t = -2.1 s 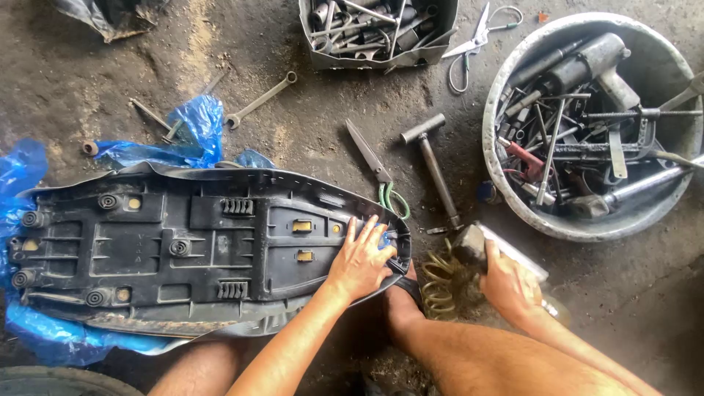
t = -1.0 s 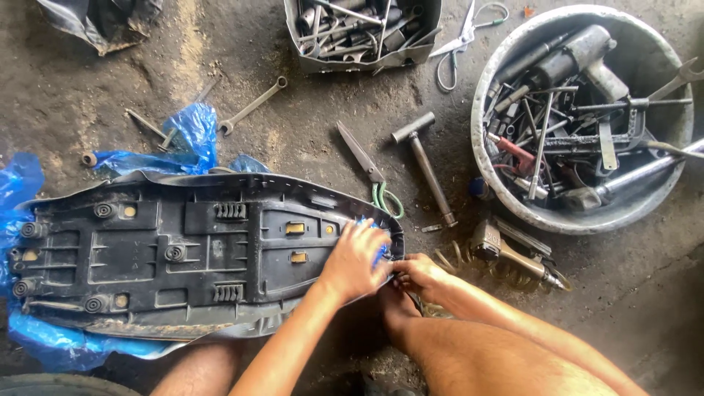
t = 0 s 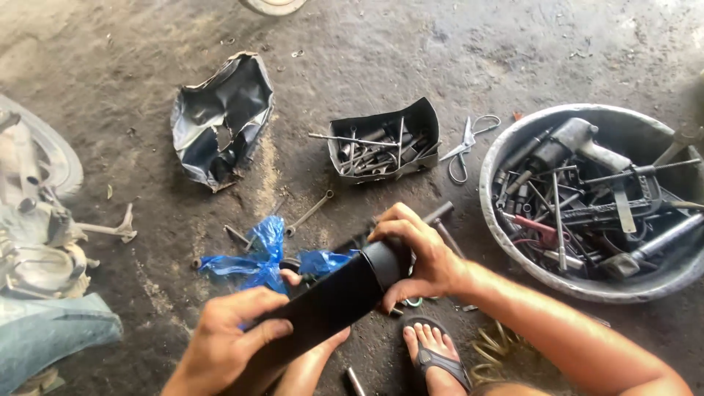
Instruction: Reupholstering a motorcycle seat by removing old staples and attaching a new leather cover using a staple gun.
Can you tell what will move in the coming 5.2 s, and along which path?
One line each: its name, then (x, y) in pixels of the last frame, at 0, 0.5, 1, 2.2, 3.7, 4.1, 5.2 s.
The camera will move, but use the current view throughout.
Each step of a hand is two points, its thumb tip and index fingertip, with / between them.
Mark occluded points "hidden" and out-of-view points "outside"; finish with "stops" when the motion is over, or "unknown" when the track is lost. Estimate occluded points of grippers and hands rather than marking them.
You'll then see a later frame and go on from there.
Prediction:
black motorcycle seat: (303, 319) (272, 326) (269, 322) (295, 325) (267, 314) (269, 305) (269, 298)
pneumatic staple gun with coiled hose: (531, 306) (531, 306) (531, 306) (531, 306) (538, 294) (459, 305) (446, 296)
left hand: (288, 327)/(292, 307) (383, 314)/(374, 233) (388, 298)/(377, 244) (449, 352)/(444, 319) (411, 323)/(418, 301) (406, 327)/(419, 298) (378, 235)/(358, 212)
right hand: (386, 311)/(375, 234) (404, 303)/(383, 229) (404, 287)/(389, 239) (454, 298)/(443, 287) (542, 310)/(541, 274) (459, 313)/(468, 316) (440, 303)/(455, 299)

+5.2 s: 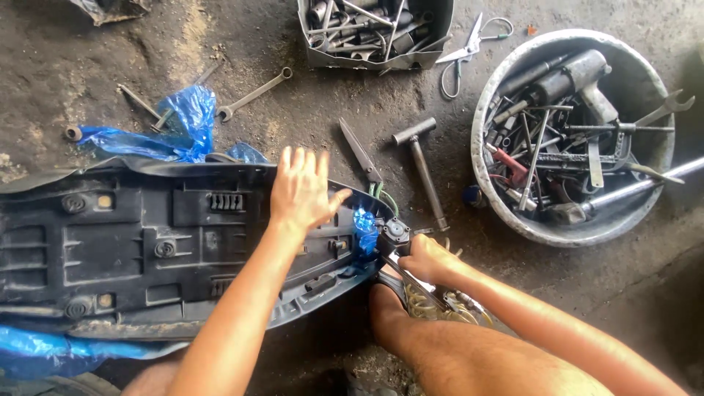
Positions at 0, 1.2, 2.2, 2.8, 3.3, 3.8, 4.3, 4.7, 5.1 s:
pneumatic staple gun with coiled hose: (416, 259) (409, 256) (430, 266) (450, 256) (436, 253) (431, 259) (429, 259) (423, 255) (434, 252)
left hand: (351, 180)/(329, 145) (349, 189)/(327, 178) stops
right hand: (403, 260)/(417, 256) (402, 259)/(406, 255) (425, 277)/(429, 277) (441, 268)/(437, 270) (433, 264)/(430, 259) (432, 266)/(418, 248) (425, 266)/(424, 251) (418, 253)/(418, 247) (434, 263)/(422, 233)

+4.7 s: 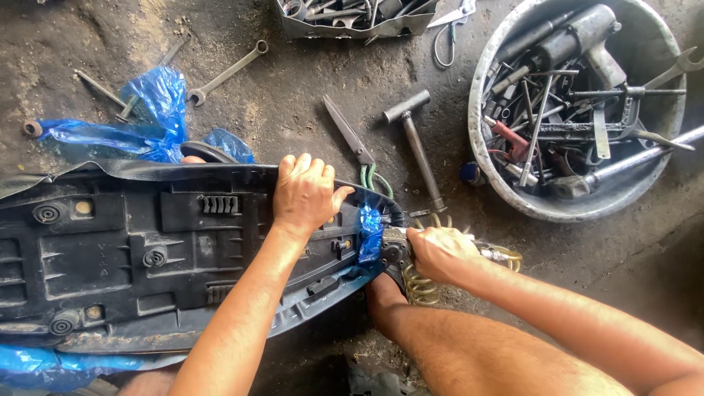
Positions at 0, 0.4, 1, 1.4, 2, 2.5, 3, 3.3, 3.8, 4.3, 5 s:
black motorcycle seat: (187, 257) (188, 259) (205, 249) (240, 235) (284, 235) (283, 229) (291, 218) (299, 270) hidden outside outside
pneumatic staple gun with coiled hose: (424, 251) (435, 247) (482, 236) (476, 269) stops
left hand: (351, 191)/(326, 180) (350, 192)/(325, 180) (358, 197)/(329, 181) (377, 180)/(344, 166) (9, 254)/outside (23, 299)/(82, 263) (40, 298)/(83, 276) outside unknown
right hand: (419, 251)/(419, 244) (437, 261)/(422, 229) (469, 256)/(482, 224) (423, 204)/(434, 181) (440, 189)/(441, 190) (438, 176)/(439, 178) (448, 176)/(447, 189) (503, 173)/(488, 186) unknown

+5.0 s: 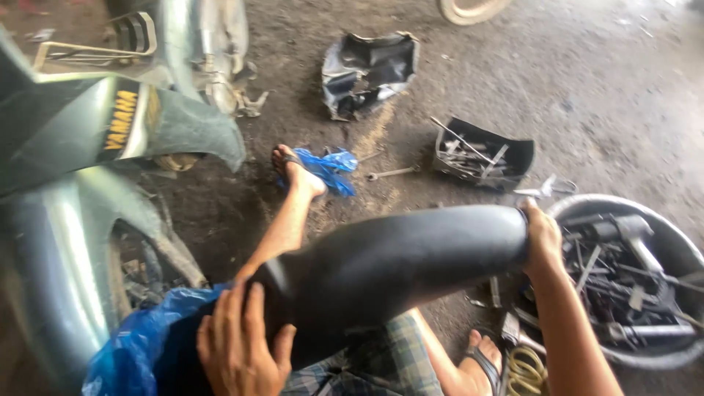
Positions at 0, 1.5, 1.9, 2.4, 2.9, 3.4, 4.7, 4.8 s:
black motorcycle seat: (352, 275) (351, 283) (346, 295) (349, 297) (335, 302) (341, 305) (347, 276) (344, 276)
left hand: (294, 321)/(256, 284) (334, 298)/(272, 263) (337, 312)/(254, 274) (338, 328)/(262, 294) (311, 319)/(246, 296) (309, 319)/(255, 313) (265, 278)/(248, 272) (289, 295)/(247, 278)
right hand: (532, 203)/(517, 211) (294, 246)/(306, 240) (299, 246)/(296, 235) (292, 320)/(299, 268) (285, 278)/(300, 265) (286, 273)/(301, 262) (291, 240)/(301, 233) (296, 242)/(300, 234)

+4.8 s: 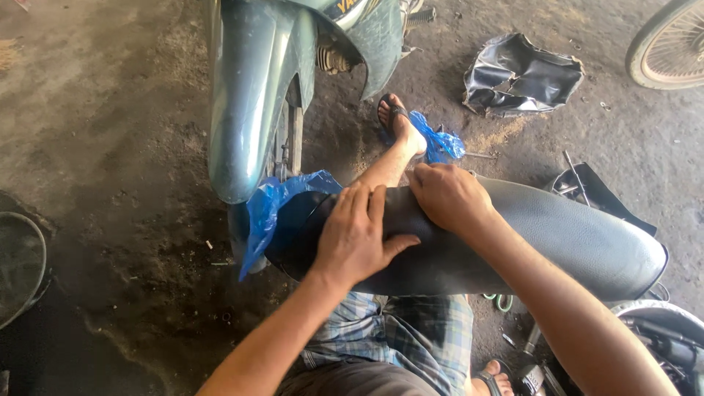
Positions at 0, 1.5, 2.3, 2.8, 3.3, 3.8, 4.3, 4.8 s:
black motorcycle seat: (456, 242) (446, 239) (457, 259) (451, 261) (461, 259) (462, 265) (468, 303) (438, 267)
left hand: (413, 227)/(381, 193) (392, 188)/(372, 185) (392, 217)/(373, 218) (363, 209)/(369, 195) (370, 203)/(360, 197) (380, 232)/(365, 226) (403, 331)/(375, 268) (399, 356)/(383, 326)
right hand: (417, 191)/(422, 186) (400, 174)/(417, 176) (401, 189)/(425, 208) (396, 221)/(420, 219) (379, 218)/(409, 215) (389, 214)/(411, 222) (410, 346)/(414, 263) (429, 348)/(424, 314)

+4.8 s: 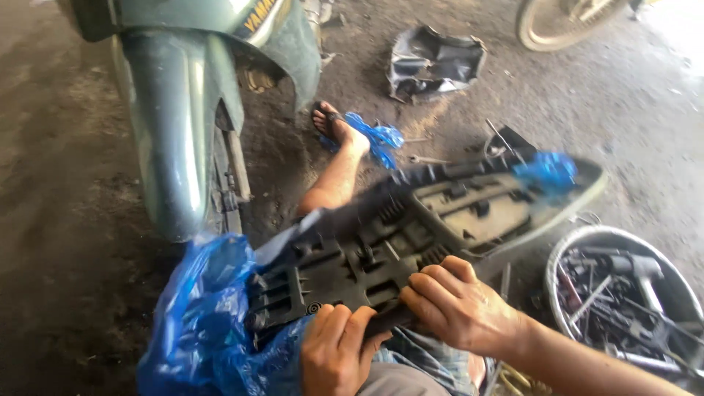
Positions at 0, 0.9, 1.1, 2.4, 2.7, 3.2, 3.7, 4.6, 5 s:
black motorcycle seat: (407, 242) (380, 231) (379, 232) (376, 234) stops
pneumatic staple gun with coiled hose: (529, 328) (529, 328) (529, 328) (495, 300) (455, 288) (444, 280) (445, 283) (430, 288) (433, 291)
left hand: (391, 337)/(369, 313) (395, 315)/(404, 286) (393, 309)/(402, 282) (403, 304)/(404, 279) (400, 301)/(402, 278) (398, 301)/(398, 279) (395, 301)/(396, 277) (392, 298)/(386, 277) (389, 301)/(386, 281)
right hand: (417, 320)/(404, 289) (423, 298)/(422, 286) (478, 281)/(483, 276) (482, 299)/(486, 302) (436, 283)/(454, 289) (429, 278)/(444, 285) (431, 281)/(444, 288) (422, 286)/(434, 293) (424, 291)/(437, 300)

